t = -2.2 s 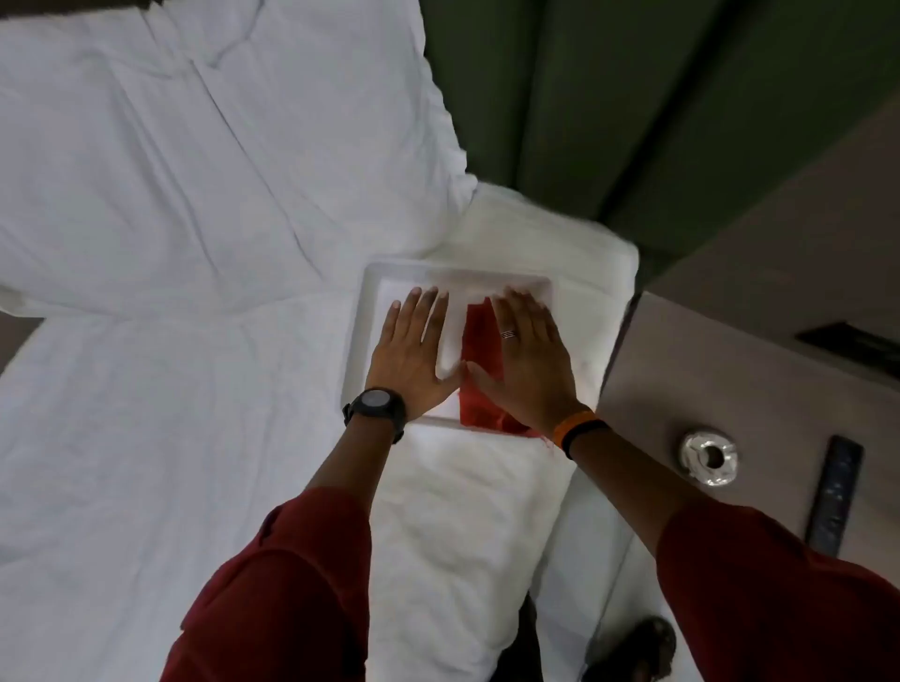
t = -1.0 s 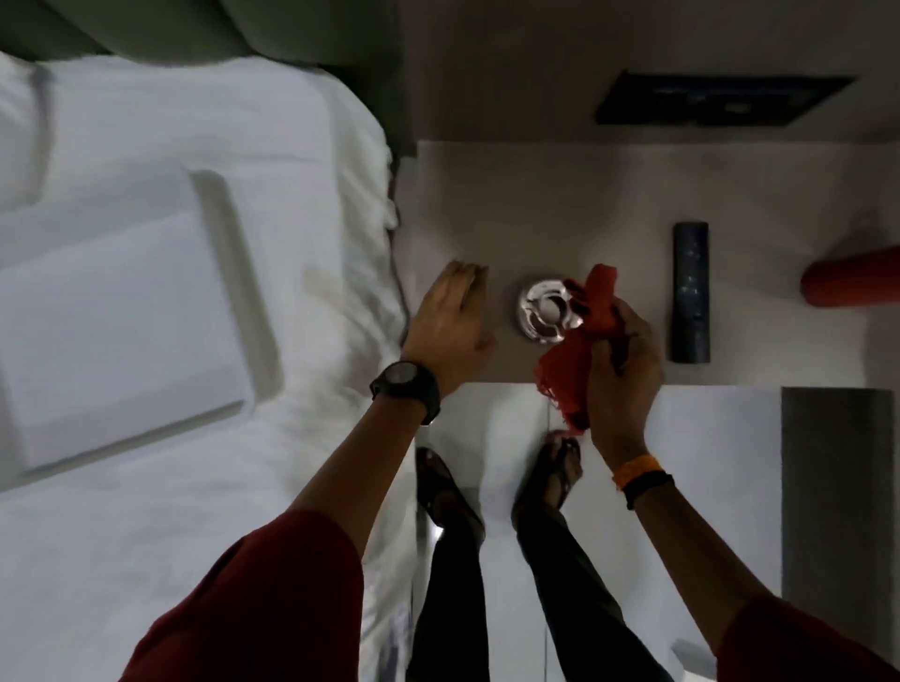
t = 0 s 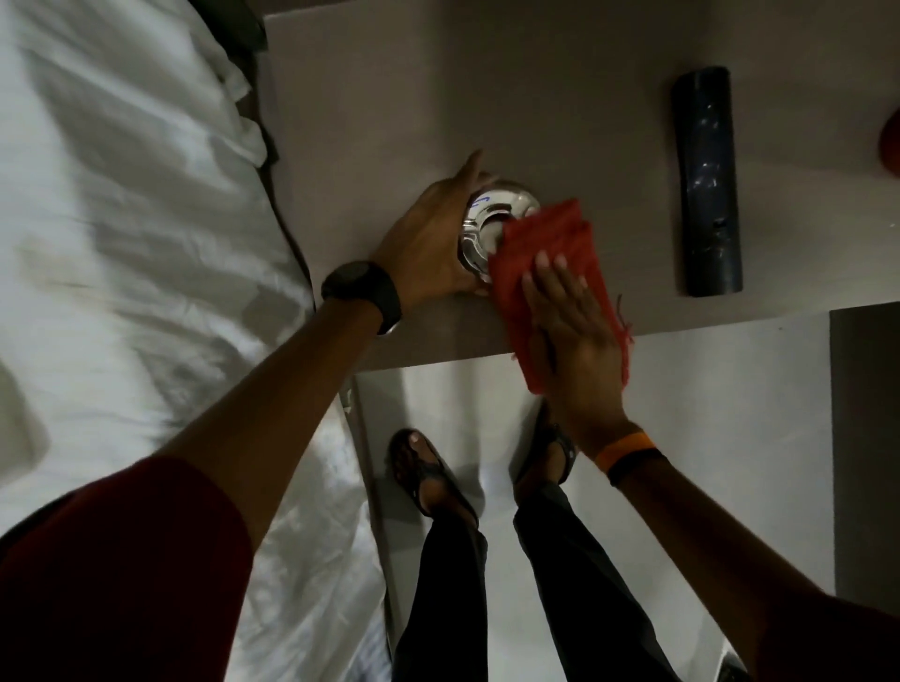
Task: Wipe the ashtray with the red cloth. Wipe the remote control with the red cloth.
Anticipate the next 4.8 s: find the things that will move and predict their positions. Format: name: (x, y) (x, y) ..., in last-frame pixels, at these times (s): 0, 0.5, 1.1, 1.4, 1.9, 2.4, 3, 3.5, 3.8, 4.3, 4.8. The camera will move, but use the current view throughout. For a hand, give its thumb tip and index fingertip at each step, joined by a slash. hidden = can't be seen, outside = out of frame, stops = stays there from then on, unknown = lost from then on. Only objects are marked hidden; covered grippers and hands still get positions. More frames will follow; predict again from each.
red cloth: (555, 281) (603, 242) (577, 241) (570, 226) (581, 217) (585, 269) (607, 253) (814, 214) (795, 209) (765, 158) (809, 141)
round metal ashtray: (499, 232) (510, 226) (497, 229) (496, 230) (513, 270) (505, 265) (517, 257) (521, 246) stops
black remote control: (707, 183) (707, 183) (707, 183) (707, 183) (707, 183) (707, 183) (707, 183) (707, 183) (713, 176) (730, 278) (728, 199)
left hand: (500, 291)/(473, 151) (506, 255)/(454, 174) (520, 277)/(486, 174) (521, 273)/(458, 163) (509, 327)/(472, 234) (516, 301)/(496, 215) (535, 304)/(494, 204) (701, 186)/(669, 179) (712, 156)/(727, 158) (695, 226)/(739, 236) (724, 170)/(726, 183)
right hand: (530, 322)/(532, 278) (623, 235)/(621, 206) (538, 271)/(537, 222) (536, 250)/(535, 201) (572, 216)/(562, 191) (538, 304)/(548, 248) (603, 249)/(592, 234) (794, 223)/(784, 180) (759, 203)/(759, 158) (738, 134)/(728, 89) (872, 99)/(870, 74)

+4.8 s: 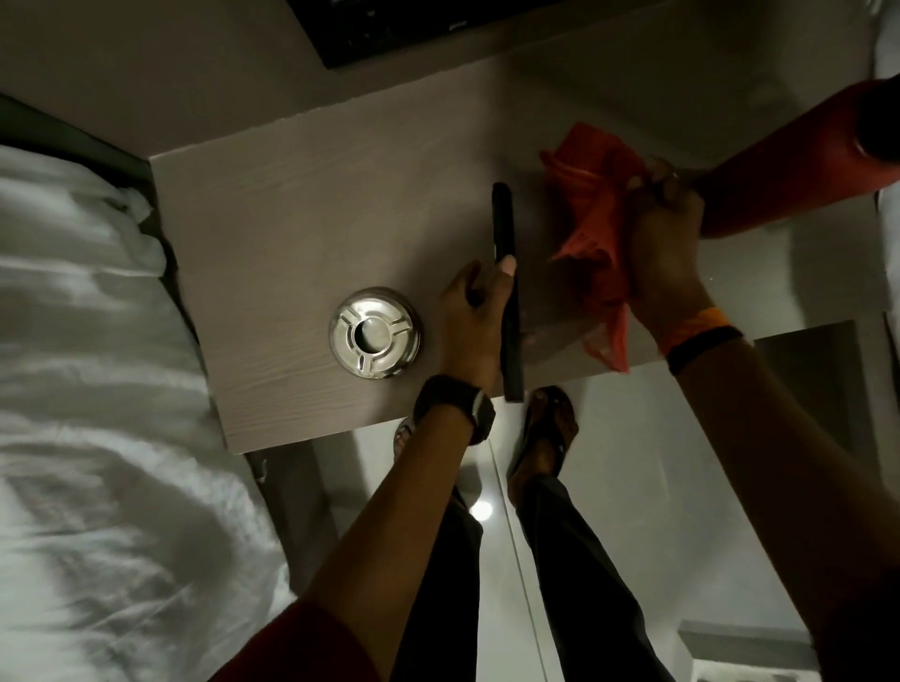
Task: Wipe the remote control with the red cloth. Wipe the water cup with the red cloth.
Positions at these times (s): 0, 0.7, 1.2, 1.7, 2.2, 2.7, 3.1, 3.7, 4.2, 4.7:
red cloth: (596, 225) (705, 381) outside (779, 131) (754, 206) (700, 248) (783, 205) (823, 231) (722, 294) (733, 372)
black remote control: (508, 293) (529, 269) (533, 283) stops
red water bottle with black lid: (804, 157) (804, 157) (708, 151) (601, 140) (608, 182) (622, 201) (654, 153) (685, 185) (679, 127) (693, 161)
left hand: (510, 264)/(516, 274) (570, 260)/(489, 236) outside (869, 81)/(833, 24) (851, 49)/outside (872, 160)/outside (855, 148)/outside (890, 160)/outside (867, 104)/outside (847, 142)/(784, 47)
right hand: (634, 190)/(617, 176) (775, 357)/(768, 331) outside (884, 75)/(842, 53) (843, 160)/(793, 153) (762, 207)/(730, 201) (874, 137)/(891, 117) outside (655, 349)/(635, 305) (743, 358)/(750, 325)

